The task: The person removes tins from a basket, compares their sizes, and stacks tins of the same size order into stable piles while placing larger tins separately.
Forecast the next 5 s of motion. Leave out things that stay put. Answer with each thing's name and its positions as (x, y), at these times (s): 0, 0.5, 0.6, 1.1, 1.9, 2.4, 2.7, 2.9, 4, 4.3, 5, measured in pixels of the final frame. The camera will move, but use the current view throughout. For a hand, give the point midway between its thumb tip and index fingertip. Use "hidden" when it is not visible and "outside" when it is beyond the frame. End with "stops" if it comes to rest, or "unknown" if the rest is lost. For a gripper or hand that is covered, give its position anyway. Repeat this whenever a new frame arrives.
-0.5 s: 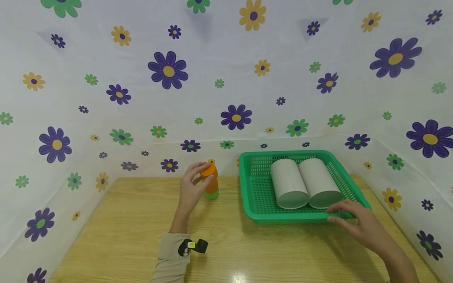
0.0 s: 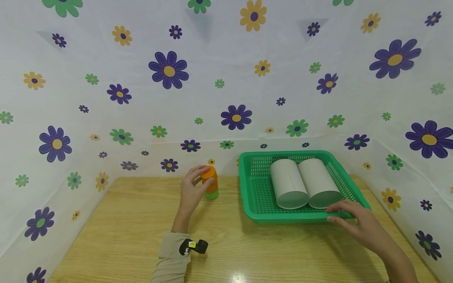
left hand: (212, 173) (213, 174) (212, 175) (212, 175) (211, 165) (236, 168) (248, 169) (257, 168) (283, 164) stops

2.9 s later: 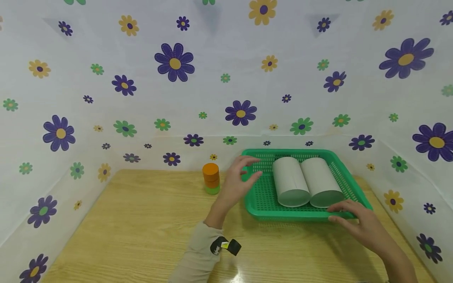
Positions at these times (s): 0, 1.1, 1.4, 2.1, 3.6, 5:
large white tin: (291, 182) (291, 182) (291, 182) (293, 182) (290, 180) (275, 159)
left hand: (261, 166) (287, 162) (289, 164) (288, 163) (286, 163) (267, 145)

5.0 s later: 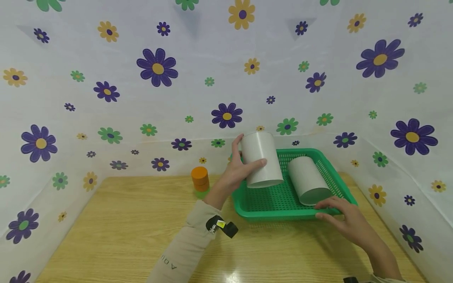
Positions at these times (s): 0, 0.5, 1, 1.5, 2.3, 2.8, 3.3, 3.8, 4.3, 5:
large white tin: (261, 160) (249, 162) (235, 168) (216, 171) (190, 171) (172, 169) (159, 171) (157, 176) (159, 179) (161, 178)
left hand: (253, 146) (238, 149) (225, 157) (205, 160) (180, 162) (164, 161) (153, 164) (154, 168) (159, 171) (161, 174)

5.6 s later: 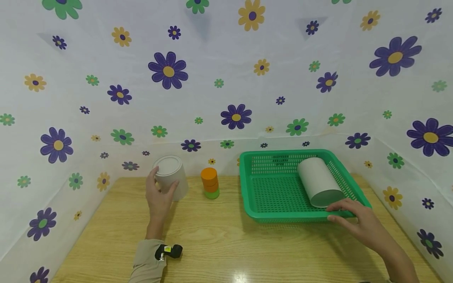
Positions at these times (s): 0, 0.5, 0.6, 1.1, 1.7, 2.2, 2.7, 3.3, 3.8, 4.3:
left hand: (171, 174) (170, 172) (169, 171) (172, 165) (202, 165) (233, 164) (256, 165) (277, 161) (295, 159) (303, 162)

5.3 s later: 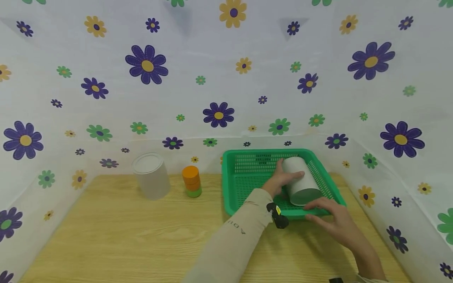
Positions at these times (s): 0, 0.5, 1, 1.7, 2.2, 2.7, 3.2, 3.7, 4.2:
large white tin: (301, 181) (300, 180) (300, 182) (297, 185) (289, 181) (284, 170) (280, 164) (267, 164) (245, 173)
left hand: (291, 165) (293, 167) (294, 168) (294, 170) (288, 164) (282, 154) (276, 149) (262, 150) (239, 159)

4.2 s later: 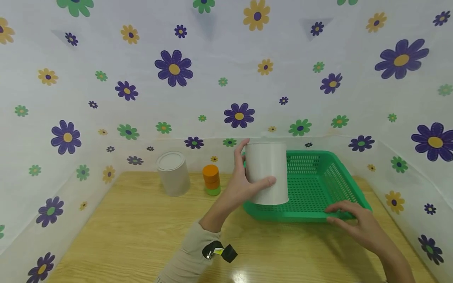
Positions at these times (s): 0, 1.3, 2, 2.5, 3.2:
large white tin: (267, 172) (200, 192) (173, 199) (165, 202) (164, 198)
left hand: (260, 158) (198, 183) (172, 191) (163, 196) (161, 196)

